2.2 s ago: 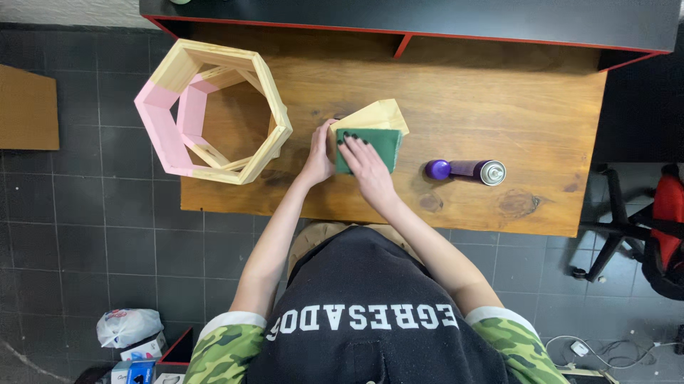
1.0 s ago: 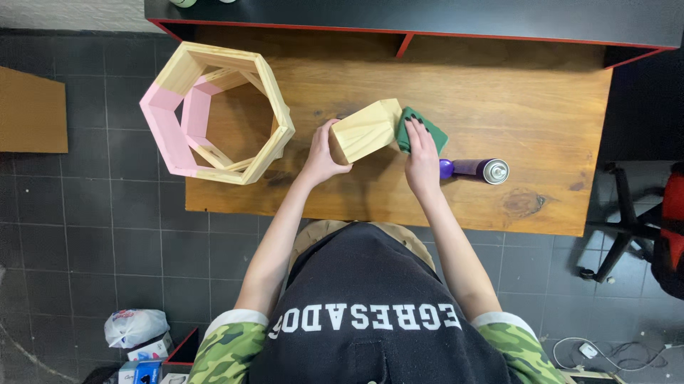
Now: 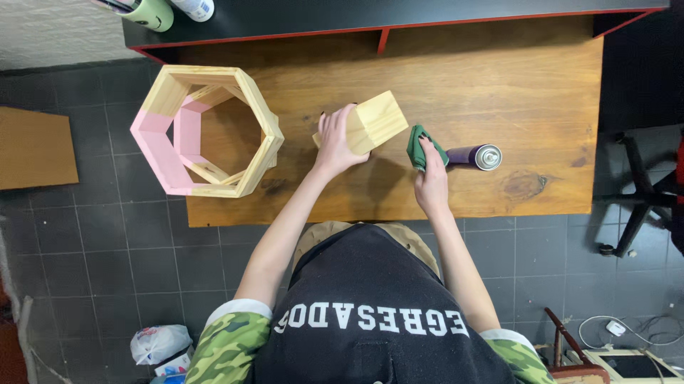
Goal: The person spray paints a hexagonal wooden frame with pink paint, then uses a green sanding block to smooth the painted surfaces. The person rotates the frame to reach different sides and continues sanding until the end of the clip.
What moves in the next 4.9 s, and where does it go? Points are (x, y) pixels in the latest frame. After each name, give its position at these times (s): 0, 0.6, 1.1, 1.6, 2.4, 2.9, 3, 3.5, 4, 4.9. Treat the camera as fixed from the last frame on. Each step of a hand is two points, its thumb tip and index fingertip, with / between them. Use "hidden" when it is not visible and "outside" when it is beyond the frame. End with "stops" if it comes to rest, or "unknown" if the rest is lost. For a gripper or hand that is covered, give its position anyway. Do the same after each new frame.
small pink and wood hexagonal frame: (364, 126) (352, 129) (345, 135) (352, 126) (351, 132) (354, 131) (352, 132) (354, 130) (357, 127) (360, 130)
green sanding pad: (425, 149) (366, 150) (377, 125) (361, 148) (387, 140) (361, 160) (376, 150) (362, 158) (403, 157) (417, 146)
left hand: (366, 156)/(353, 103) (342, 170)/(320, 126) (341, 171)/(320, 128) (346, 171)/(320, 129) (341, 174)/(321, 130) (337, 170)/(321, 129) (339, 174)/(321, 129) (340, 173)/(320, 127) (373, 136)/(358, 97) (362, 162)/(340, 117)
right hand: (425, 169)/(420, 139) (366, 168)/(340, 153) (371, 141)/(347, 121) (353, 164)/(330, 146) (383, 150)/(358, 138) (360, 181)/(332, 169) (372, 165)/(349, 153) (362, 178)/(335, 164) (400, 169)/(384, 149) (420, 162)/(410, 141)

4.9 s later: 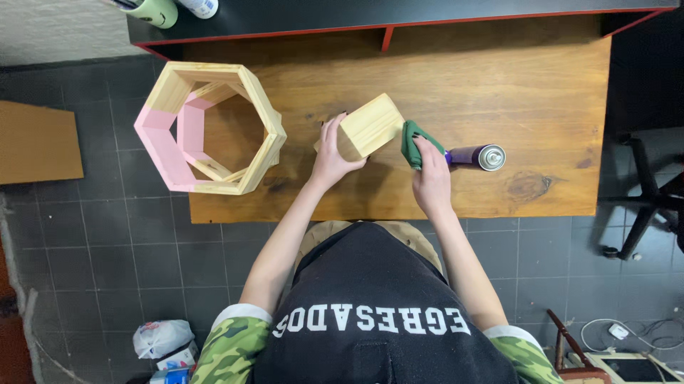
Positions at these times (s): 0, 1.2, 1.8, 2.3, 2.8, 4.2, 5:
small pink and wood hexagonal frame: (364, 128) (357, 133) (355, 133) (358, 132) (358, 129) (366, 131) (348, 142)
green sanding pad: (421, 145) (383, 150) (390, 146) (384, 156) (360, 159) (421, 161) (386, 146)
left hand: (366, 160)/(344, 115) (347, 171)/(331, 126) (345, 172)/(331, 123) (345, 172)/(332, 124) (334, 162)/(330, 123) (364, 163)/(358, 102) (336, 177)/(316, 134)
right hand: (425, 161)/(415, 140) (380, 166)/(353, 142) (386, 162)/(360, 138) (382, 170)/(356, 149) (356, 179)/(329, 157) (422, 179)/(424, 146) (377, 158)/(361, 130)

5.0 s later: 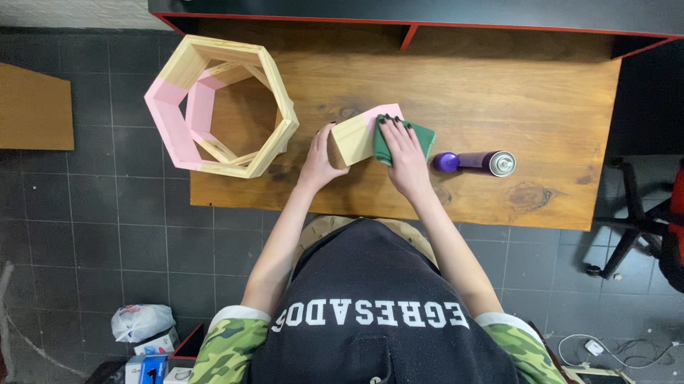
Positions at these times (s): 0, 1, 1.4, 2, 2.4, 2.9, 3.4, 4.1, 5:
small pink and wood hexagonal frame: (363, 135) (366, 133) (362, 135) (362, 136) (367, 135) (365, 136) (366, 137) (380, 128) (383, 154)
green sanding pad: (404, 142) (380, 161) (383, 135) (378, 138) (411, 149) (406, 148) (419, 156) (414, 181) (414, 181)
left hand: (348, 169)/(333, 124) (348, 173)/(333, 126) (347, 172)/(332, 126) (345, 172)/(331, 126) (347, 172)/(334, 127) (347, 132)/(339, 138) (325, 120)/(337, 135) (359, 124)/(360, 140) (381, 145)/(370, 157)
right hand: (393, 153)/(381, 123) (385, 185)/(354, 158) (380, 155)/(354, 125) (380, 163)/(351, 132) (413, 172)/(390, 137) (405, 166)/(395, 135) (421, 171)/(416, 143) (441, 152)/(445, 135) (391, 172)/(395, 164)

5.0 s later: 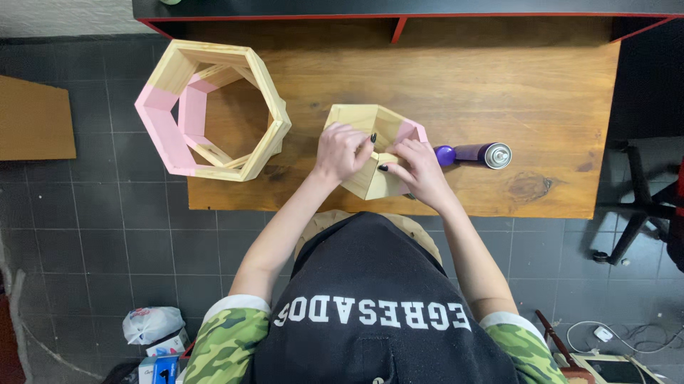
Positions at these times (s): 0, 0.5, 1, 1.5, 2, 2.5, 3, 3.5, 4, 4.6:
small pink and wood hexagonal frame: (374, 149) (375, 151) (379, 113) (366, 126) (351, 116) (347, 121) (363, 114) (349, 99) (361, 129) (370, 129)
green sanding pad: (407, 175) (407, 175) (407, 175) (407, 175) (411, 170) (419, 129) (342, 141) (415, 138) (435, 107) (424, 124)
left hand: (372, 140)/(361, 153) (363, 137)/(356, 153) (360, 145)/(354, 150) (326, 113)/(331, 127) (287, 100)/(305, 104) (290, 114)/(307, 120) (306, 110)/(321, 115) (296, 94)/(309, 97) (331, 135)/(332, 144) (353, 176)/(344, 175)
right hand: (383, 167)/(387, 158) (376, 162)/(380, 154) (374, 173)/(380, 155) (412, 147)/(417, 132) (388, 192)/(399, 159) (422, 151)/(427, 123) (335, 169)/(320, 150) (414, 151)/(399, 137) (441, 113)/(440, 96) (428, 128)/(426, 113)

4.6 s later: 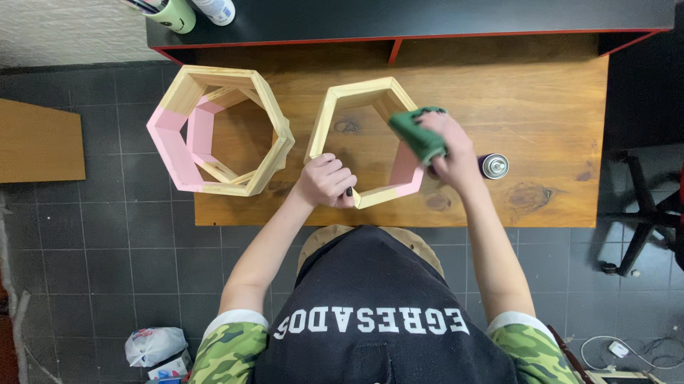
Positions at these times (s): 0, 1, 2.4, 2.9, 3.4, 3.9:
small pink and wood hexagonal frame: (367, 141) (344, 135) (263, 164) (177, 150) (177, 128) (200, 128)
green sanding pad: (418, 134) (428, 133) (377, 185) stops
left hand: (352, 186)/(343, 185) (324, 173)/(319, 176) (214, 185)/(221, 181) (126, 149)/(145, 138) (175, 172)/(130, 107) (194, 163)/(164, 116)
right hand: (422, 138)/(419, 124) (438, 157)/(424, 128) (302, 160)/(293, 117) (218, 161)/(181, 97) (214, 141)/(195, 85) (230, 140)/(208, 92)

